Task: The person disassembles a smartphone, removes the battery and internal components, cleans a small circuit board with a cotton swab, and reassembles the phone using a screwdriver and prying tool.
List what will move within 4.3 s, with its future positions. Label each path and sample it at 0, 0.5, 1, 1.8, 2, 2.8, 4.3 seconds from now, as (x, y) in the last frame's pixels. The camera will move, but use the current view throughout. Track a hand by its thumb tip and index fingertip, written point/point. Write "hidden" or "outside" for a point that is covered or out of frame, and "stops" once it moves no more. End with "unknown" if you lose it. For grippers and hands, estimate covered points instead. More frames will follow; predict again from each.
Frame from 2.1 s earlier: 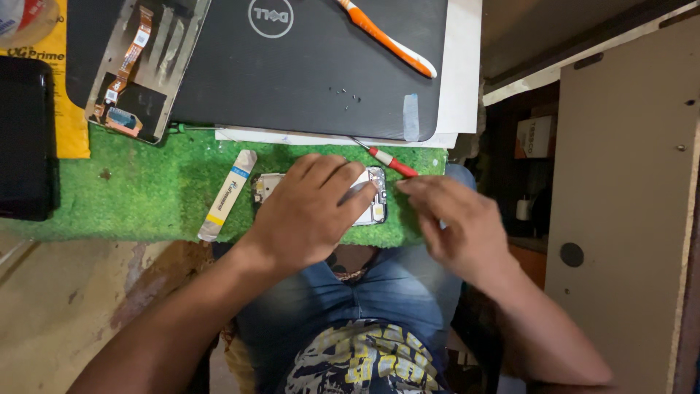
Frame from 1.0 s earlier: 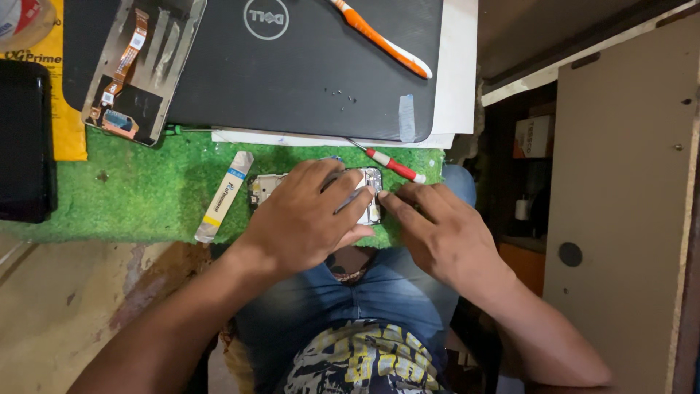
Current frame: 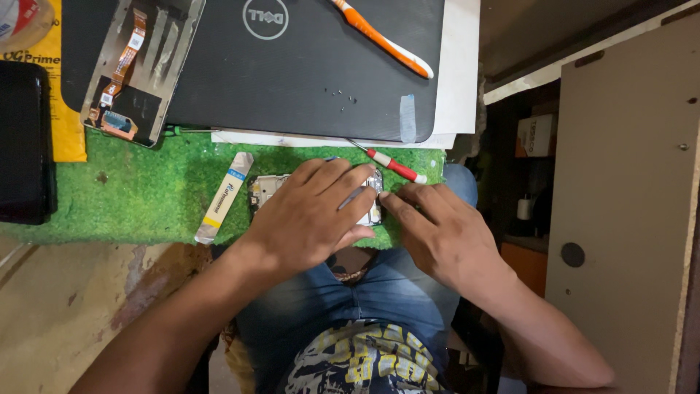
right hand: (407, 227)/(386, 195) (402, 212)/(389, 183) (401, 218)/(388, 182) (400, 218)/(383, 177) (400, 220)/(385, 177) (402, 221)/(385, 183) (410, 224)/(388, 190)

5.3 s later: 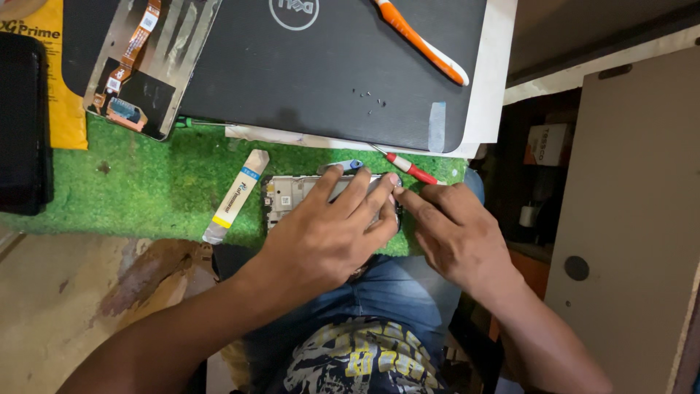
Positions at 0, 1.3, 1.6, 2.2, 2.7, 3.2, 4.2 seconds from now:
opened smartphone frame: (332, 204) (333, 203) (333, 203) (336, 204) (342, 203) (343, 204) (348, 193)
left hand: (370, 232)/(379, 205) (368, 237)/(384, 201) (369, 236)/(385, 197) (378, 245)/(386, 201) (388, 237)/(395, 206) (390, 235)/(396, 205) (404, 222)/(401, 179)
right hand: (416, 224)/(400, 187) (417, 223)/(401, 190) (419, 220)/(404, 192) (425, 201)/(423, 175) (418, 194)/(410, 179) (416, 192)/(410, 181) (409, 205)/(417, 169)

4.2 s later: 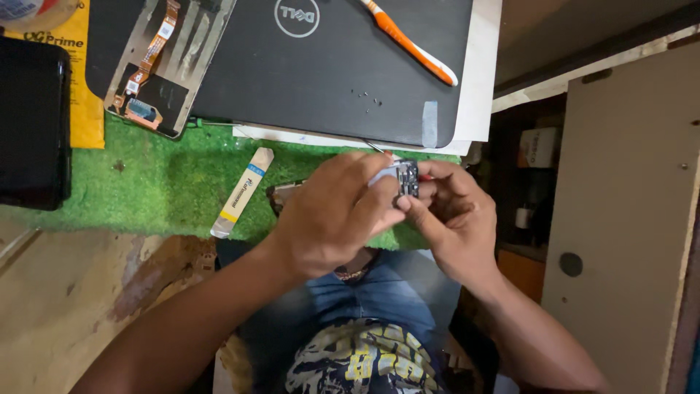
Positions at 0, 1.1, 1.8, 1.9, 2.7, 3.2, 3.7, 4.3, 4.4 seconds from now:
opened smartphone frame: (348, 192) (373, 172) (432, 163) (422, 179) (401, 248) (403, 251) stops
small black speaker module: hidden (380, 184) (341, 166) hidden hidden hidden hidden hidden hidden
left hand: (402, 218)/(398, 176) (378, 196)/(365, 176) (330, 212)/(328, 210) (321, 215)/(319, 215) (392, 216)/(406, 194) (395, 218)/(407, 200) stops
right hand: (407, 203)/(413, 169) (440, 187)/(456, 165) (508, 160)/(517, 145) (497, 166)/(501, 144) (437, 218)/(433, 196) (438, 225)/(435, 202) (436, 230)/(435, 205) (434, 233)/(433, 208) (431, 234)/(430, 210)

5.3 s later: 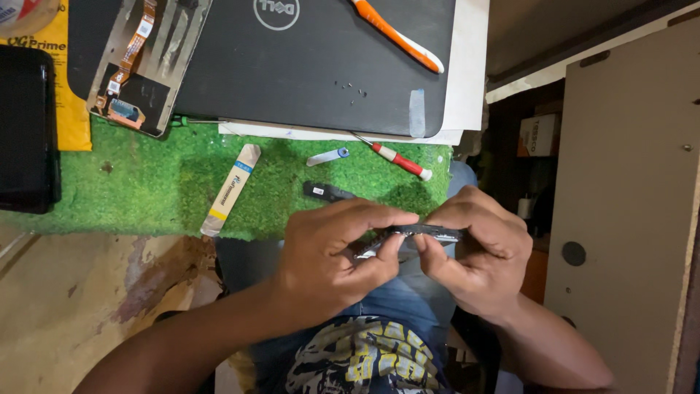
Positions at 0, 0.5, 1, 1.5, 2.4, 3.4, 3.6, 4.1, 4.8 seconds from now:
opened smartphone frame: (410, 238) (410, 241) (400, 239) (377, 234) (304, 211) (318, 194) (317, 198) (324, 211) (313, 209)
small black speaker module: (327, 193) (327, 193) (327, 193) (327, 193) (368, 188) (390, 189) (390, 189) (390, 189) (380, 177)
left hand: (399, 245)/(411, 213) (398, 247)/(410, 219) (387, 221)/(394, 192) (379, 212)/(380, 200) (321, 190)/(328, 147) (362, 176)/(354, 172) (355, 176)/(349, 170) (365, 194)/(359, 186) (340, 193)/(355, 176)
right hand: (419, 238)/(431, 226) (419, 243)/(430, 229) (422, 220)/(425, 195) (420, 211)/(416, 188) (378, 200)/(387, 177) (393, 111)/(392, 100) (367, 91)/(365, 76) (355, 79)/(366, 81) (399, 216)/(404, 205)

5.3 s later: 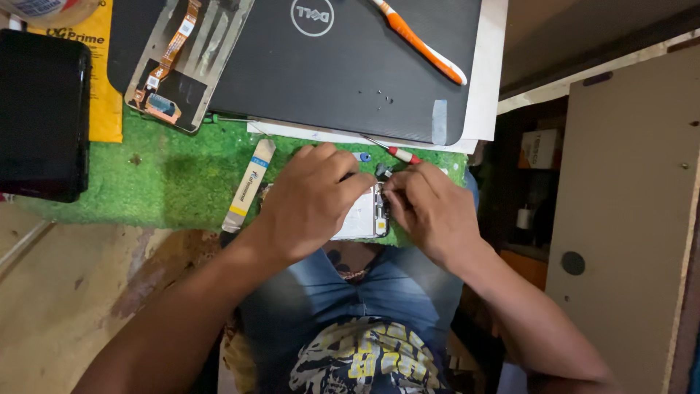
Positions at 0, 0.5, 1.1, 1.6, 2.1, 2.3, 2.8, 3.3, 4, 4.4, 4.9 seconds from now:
red and white screwdriver: (408, 158) (408, 158) (413, 156) (452, 160) (435, 162) (432, 162) (432, 161) (432, 161) (438, 160) (436, 161) (432, 161)
left hand: (359, 193)/(372, 180) (358, 194)/(372, 178) (374, 244)/(373, 192) (364, 254)/(379, 198) stops
right hand: (388, 194)/(393, 187) (422, 180)/(421, 175) (428, 170)/(433, 153) (462, 158)/(474, 135) (437, 165)/(465, 130) (434, 167)/(461, 130) (433, 166)/(458, 130) (435, 163)/(459, 132) stops

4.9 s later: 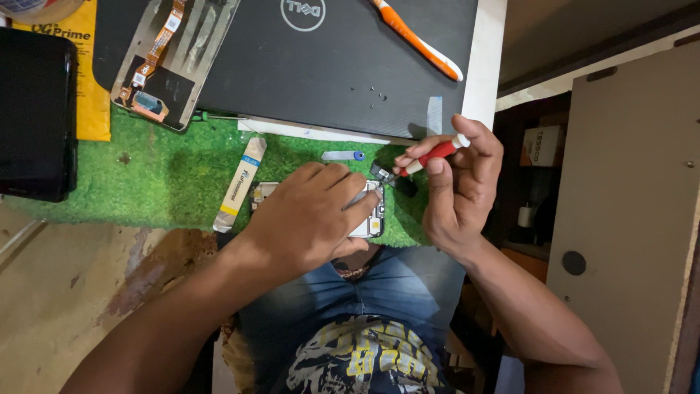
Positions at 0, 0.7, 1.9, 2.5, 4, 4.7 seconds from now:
right hand: (435, 160)/(457, 128) (434, 162)/(458, 129) (437, 158)/(462, 125) (438, 158)/(461, 125) (435, 162)/(457, 129) (391, 194)/(401, 173)

